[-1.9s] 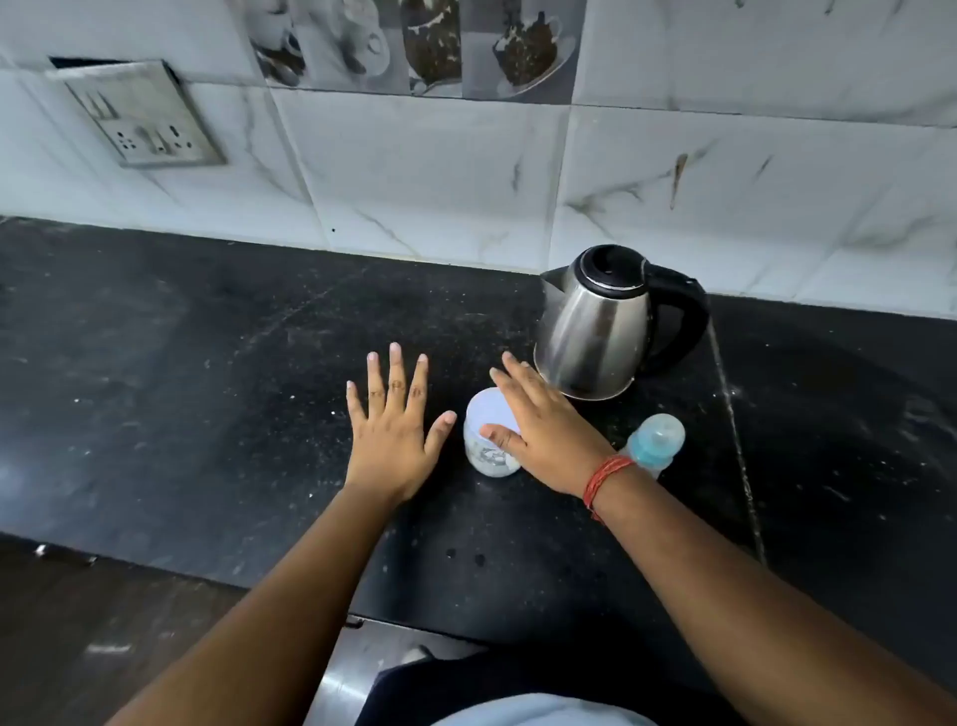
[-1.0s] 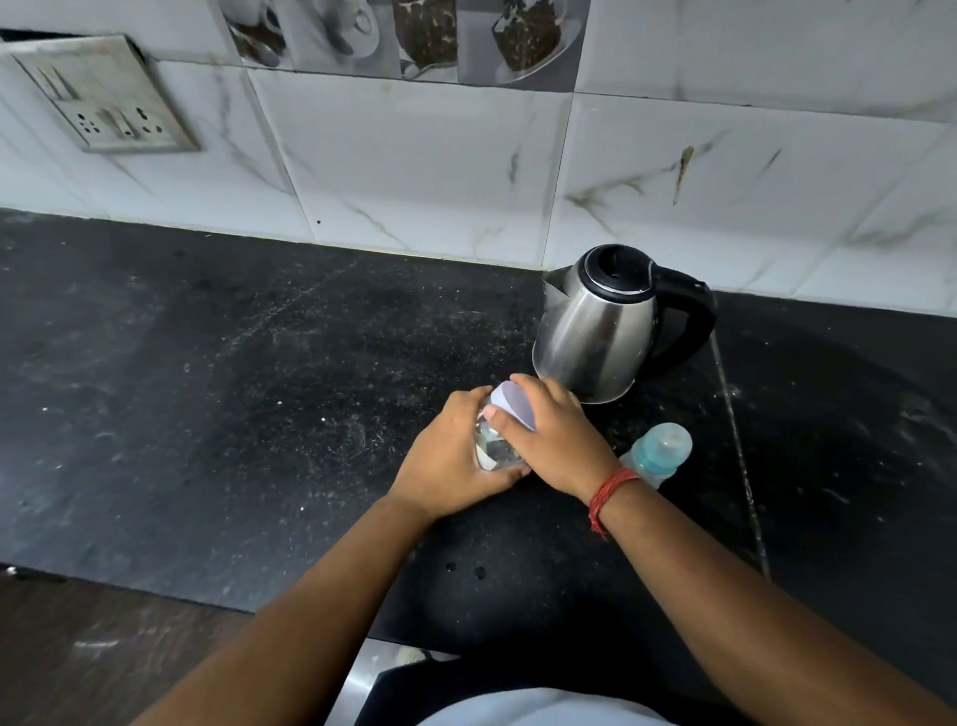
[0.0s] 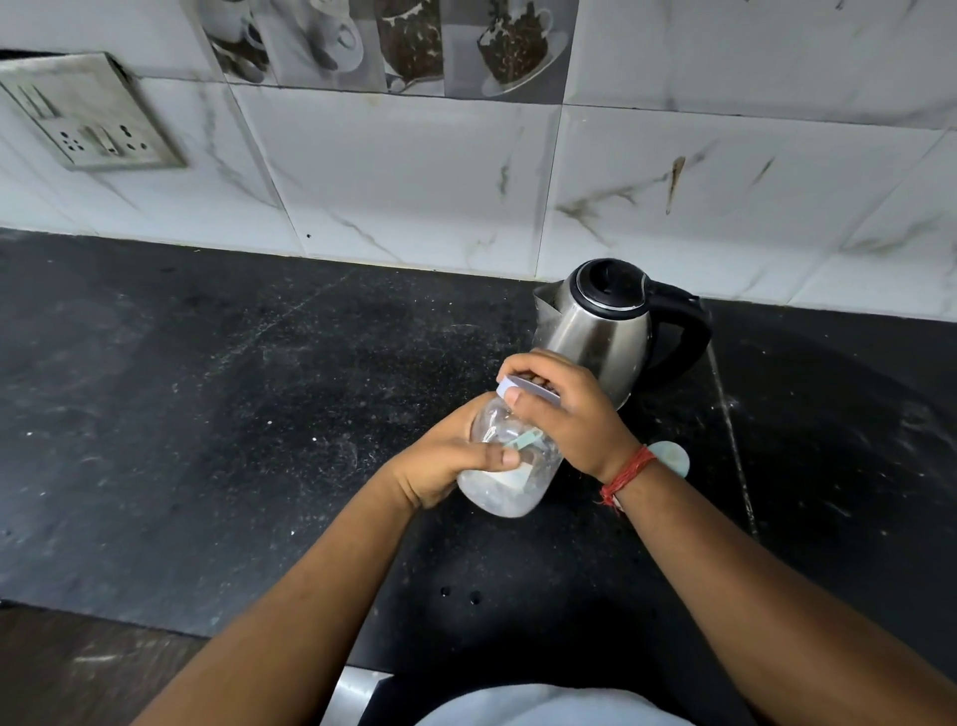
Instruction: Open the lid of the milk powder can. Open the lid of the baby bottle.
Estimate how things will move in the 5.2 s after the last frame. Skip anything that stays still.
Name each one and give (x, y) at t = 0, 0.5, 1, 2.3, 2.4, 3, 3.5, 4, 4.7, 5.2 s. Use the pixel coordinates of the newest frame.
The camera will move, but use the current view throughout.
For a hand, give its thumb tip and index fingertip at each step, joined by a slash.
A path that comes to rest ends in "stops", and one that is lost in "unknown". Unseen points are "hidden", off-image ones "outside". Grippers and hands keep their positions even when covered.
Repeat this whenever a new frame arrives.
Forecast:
clear milk powder jar: (511, 458) (512, 438) (514, 450) (502, 425) (503, 426) (500, 431) (503, 431) (470, 421) (439, 453) (469, 462)
lavender jar lid: (529, 391) (525, 378) (526, 380) (520, 360) (522, 362) (517, 371) (522, 368) (546, 384) (518, 464) (531, 459)
mint green measuring scoop: (525, 440) (518, 429) (522, 430) (514, 408) (513, 411) (508, 417) (509, 419) (479, 400) (447, 441) (452, 444)
left hand: (531, 460)/(531, 422) (537, 447)/(514, 385) (529, 451)/(531, 408) (519, 434)/(506, 367) (522, 438)/(508, 368) (520, 445)/(501, 378) (521, 448)/(504, 379) (491, 452)/(464, 370) (459, 489)/(417, 408) (534, 428)/(498, 339)
right hand: (506, 385)/(501, 381) (498, 368)/(510, 384) (502, 374)/(491, 371) (499, 367)/(503, 349) (507, 374)/(503, 350) (510, 389)/(503, 321) (499, 379)/(511, 325) (522, 388)/(531, 346) (513, 494)/(534, 451) (591, 420)/(611, 382)

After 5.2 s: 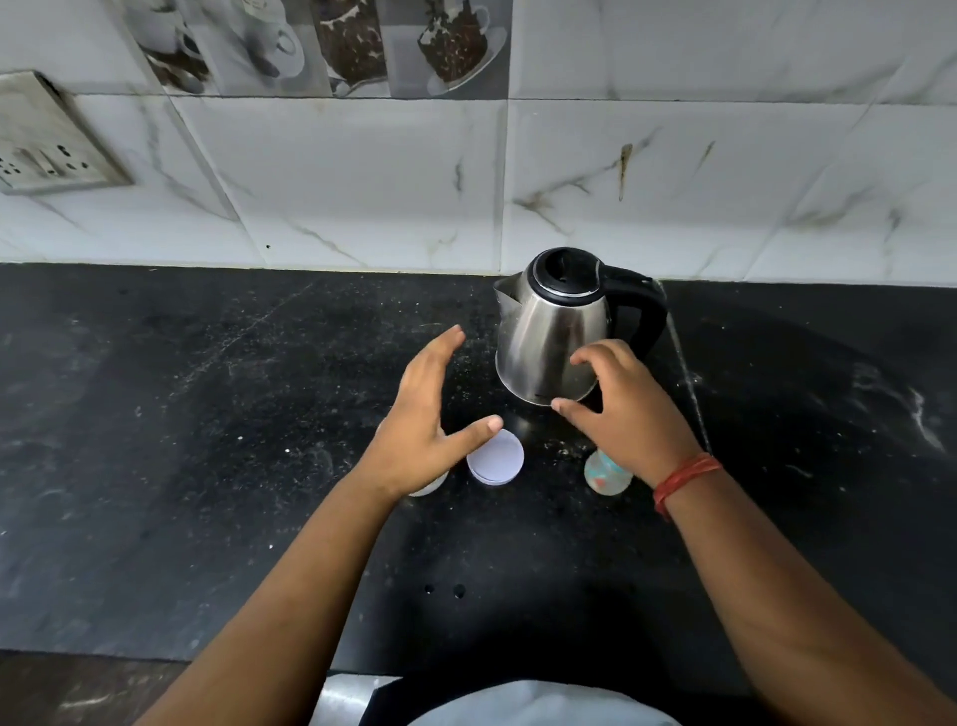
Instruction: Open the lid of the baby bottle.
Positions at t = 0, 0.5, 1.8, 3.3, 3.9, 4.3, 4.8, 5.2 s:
clear baby bottle: (607, 472) (622, 467) (542, 448) (588, 427) (593, 403) (614, 402) (578, 400) (594, 430)
clear bottle cap: (635, 439) (636, 441) (637, 419) (664, 453) stops
blue bottle ring with teat: (623, 451) (631, 450) (554, 416) (606, 382) (609, 362) (622, 351) (581, 353) (600, 370)
left hand: (499, 418)/(459, 333) (585, 472)/(568, 384) (561, 461)/(548, 419) (577, 459)/(593, 426) (600, 416)/(584, 363) (590, 437)/(601, 424) (581, 424)/(573, 386) (592, 456)/(594, 435)
right hand: (556, 405)/(573, 367) (608, 466)/(619, 430) (621, 431)/(631, 395) (556, 393)/(551, 385) (554, 355)/(551, 361) (565, 371)/(563, 365) (561, 375)/(563, 346) (581, 382)/(556, 358)

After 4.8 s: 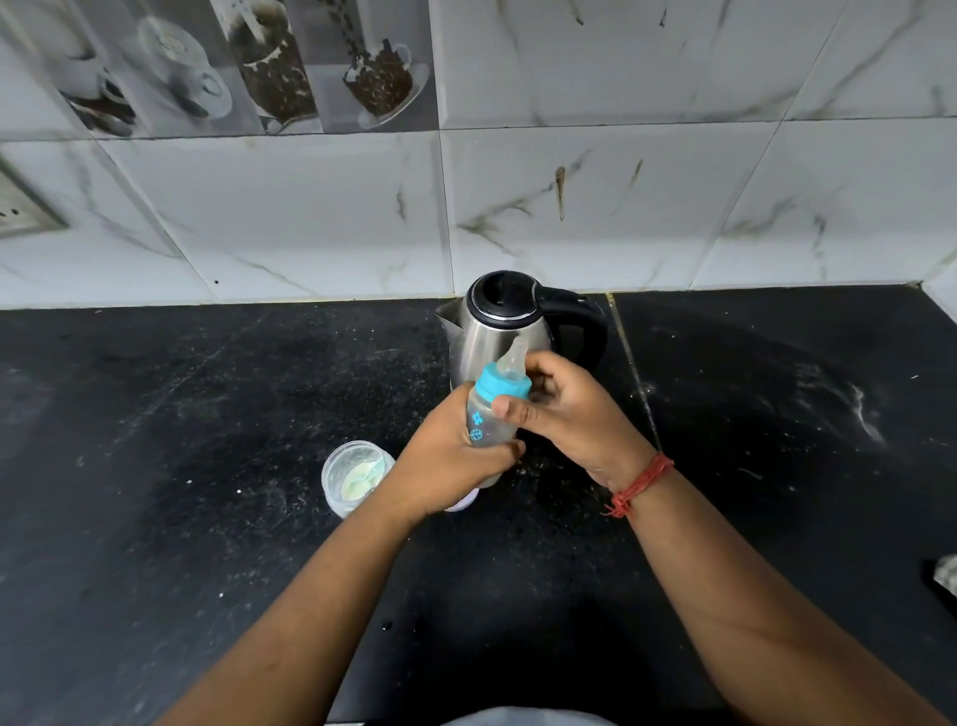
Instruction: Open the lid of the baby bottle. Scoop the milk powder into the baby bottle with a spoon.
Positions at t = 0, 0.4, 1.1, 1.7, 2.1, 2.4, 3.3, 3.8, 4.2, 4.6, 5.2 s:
mint green measuring scoop: (368, 476) (368, 476) (368, 476) (368, 476) (368, 476) (368, 476) (368, 476) (368, 476) (368, 476) (368, 476) (387, 466)
clear baby bottle: (489, 433) (491, 468) (490, 455) (489, 461) (493, 461) (490, 443) (518, 467) stops
blue bottle ring with teat: (504, 380) (512, 401) (501, 401) (501, 406) (522, 392) (564, 386) (562, 474) stops
left hand: (518, 448)/(511, 410) (524, 482)/(528, 460) (518, 470)/(513, 438) (518, 476)/(518, 436) (520, 484)/(517, 443) (509, 454)/(501, 410) (528, 489)/(515, 451) (511, 454)/(479, 395) (390, 459)/(360, 397) (376, 510)/(329, 433) (400, 507)/(375, 443)
right hand: (491, 402)/(497, 371) (502, 411)/(485, 385) (509, 411)/(499, 355) (496, 424)/(496, 366) (521, 412)/(506, 370) (552, 407)/(556, 369) (564, 492)/(557, 452) (554, 445)/(555, 391) (438, 460)/(429, 412) (385, 495)/(370, 456) (425, 494)/(403, 483)

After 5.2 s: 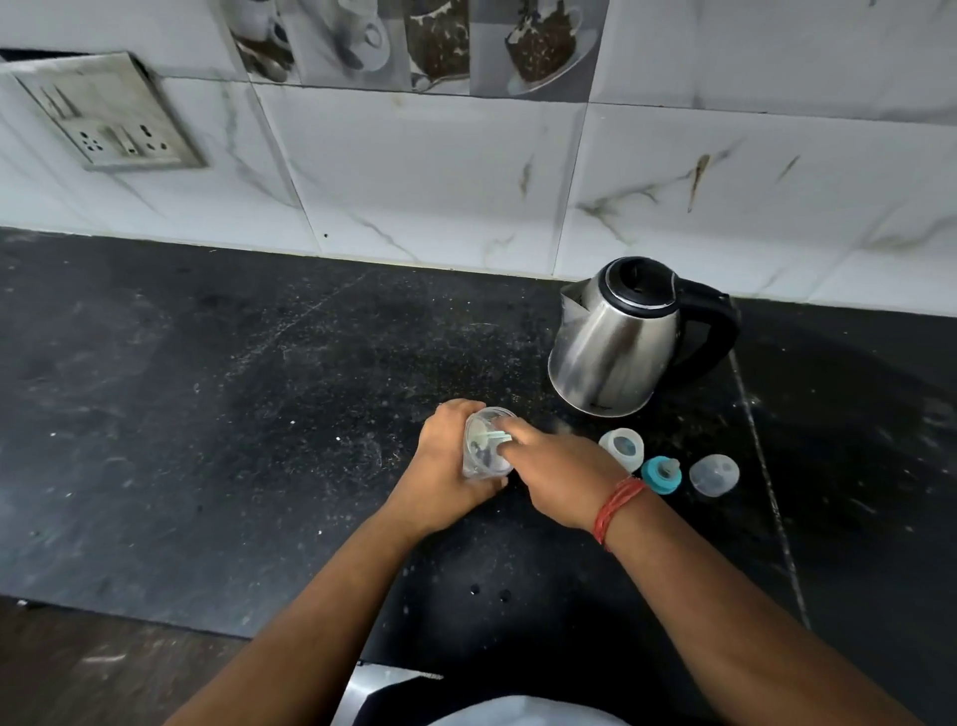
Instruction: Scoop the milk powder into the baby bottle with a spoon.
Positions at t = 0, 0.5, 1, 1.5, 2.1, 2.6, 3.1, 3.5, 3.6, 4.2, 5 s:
clear milk powder jar: (487, 446) (532, 439) (563, 442) (543, 417) (546, 425) (544, 425) (516, 421) (501, 421) (502, 422) (504, 424) (490, 426)
mint green measuring scoop: (495, 437) (539, 432) (559, 431) (558, 415) (547, 427) (545, 439) (537, 421) (522, 424) (510, 425) (510, 433) (496, 423)
left hand: (507, 480)/(490, 413) (558, 475)/(529, 401) (596, 478)/(562, 401) (573, 447)/(528, 382) (567, 458)/(537, 390) (562, 457)/(536, 393) (542, 453)/(497, 389) (528, 452)/(483, 392) (531, 455)/(487, 391) (532, 454)/(492, 395) (518, 457)/(477, 397)
right hand: (533, 471)/(508, 456) (568, 472)/(560, 452) (605, 481)/(592, 450) (593, 437)/(593, 424) (576, 451)/(584, 449) (556, 442)/(545, 440) (574, 418)/(569, 415) (546, 422)/(539, 423) (539, 446)/(537, 442) (519, 426)/(511, 426) (524, 441)/(519, 438)

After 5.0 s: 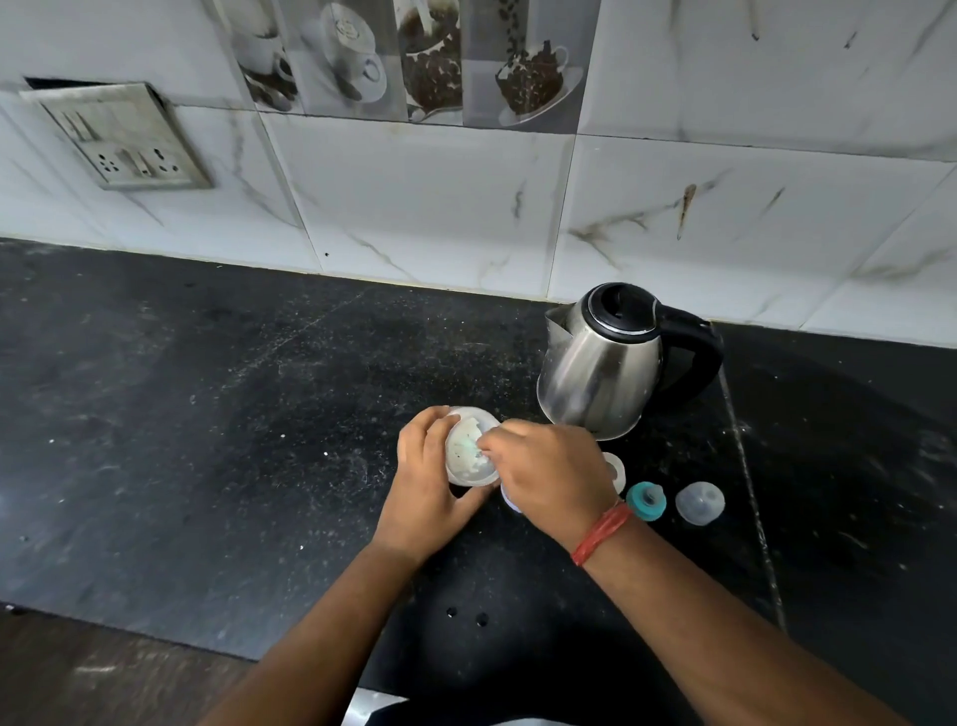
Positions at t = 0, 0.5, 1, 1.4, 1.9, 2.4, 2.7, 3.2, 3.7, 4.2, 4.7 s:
clear milk powder jar: (471, 446) (483, 443) (467, 452) (440, 456) (434, 450) stops
mint green measuring scoop: (474, 443) (476, 446) (478, 449) (480, 439) (519, 422) (602, 418) (641, 433) (642, 449) (623, 440) (604, 442) (644, 434)
clear baby bottle: (610, 475) (610, 475) (610, 475) (610, 475) (610, 475) (610, 475) (610, 475) (621, 465) (607, 451) (592, 451) (594, 461)
left hand: (497, 478)/(458, 416) (504, 480)/(472, 416) (492, 484)/(450, 420) (466, 481)/(428, 425) (457, 472)/(411, 413) (547, 455)/(518, 400) (608, 509)/(587, 444) (612, 488)/(602, 438) (608, 471)/(596, 422) (597, 471)/(585, 423) (603, 480)/(596, 435)
right hand: (501, 463)/(496, 459) (487, 460)/(478, 461) (518, 441)/(506, 444) (518, 436)/(509, 436) (558, 425)/(549, 421) (645, 428)/(635, 422) (687, 443)/(676, 438) (685, 458)/(677, 450) (662, 453)/(653, 451) (649, 461)/(635, 454) (690, 453)/(683, 445)

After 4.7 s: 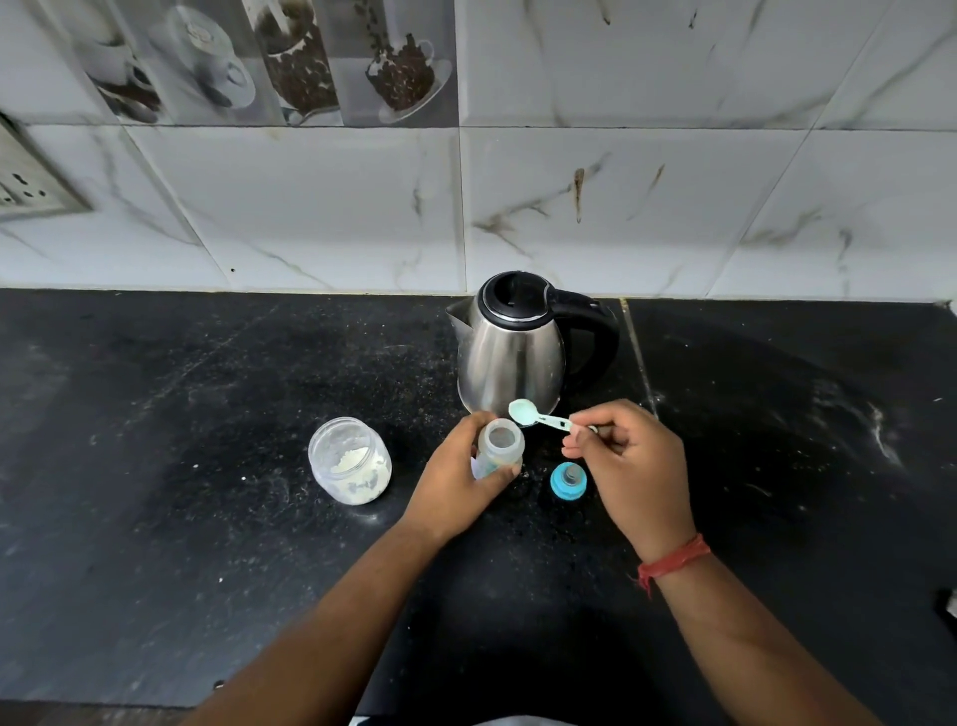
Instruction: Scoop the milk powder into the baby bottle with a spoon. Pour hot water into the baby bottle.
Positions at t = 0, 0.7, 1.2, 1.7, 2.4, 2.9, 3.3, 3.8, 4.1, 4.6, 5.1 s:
mint green measuring scoop: (541, 418) (568, 424) (475, 403) (345, 438) (359, 474) (359, 474) (359, 474) (359, 474) (359, 474) hidden hidden
clear baby bottle: (498, 451) (522, 467) (522, 468) (522, 468) (522, 468) (522, 468) (522, 468) (518, 458) (484, 432) (411, 361) (423, 374)
steel electric kettle: (513, 349) (513, 349) (513, 349) (513, 349) (513, 349) (513, 349) (513, 349) (515, 349) (515, 351) (546, 346) (560, 375)
left hand: (515, 467)/(504, 424) (532, 490)/(515, 431) (424, 449)/(396, 395) (345, 476)/(299, 409) (346, 463)/(320, 407) (479, 455)/(463, 398) (533, 475)/(511, 415) (531, 475)/(525, 438) (501, 446)/(491, 405) (439, 373)/(416, 328) (449, 390)/(427, 338)
right hand: (584, 431)/(574, 424) (604, 437)/(600, 428) (510, 408)/(506, 402) (359, 425)/(347, 425) (370, 426)/(362, 414) (556, 369)/(552, 354) (601, 358)/(629, 330) (579, 361)/(581, 340) (582, 366)/(584, 337) (633, 344)/(634, 300) (659, 366)/(657, 332)

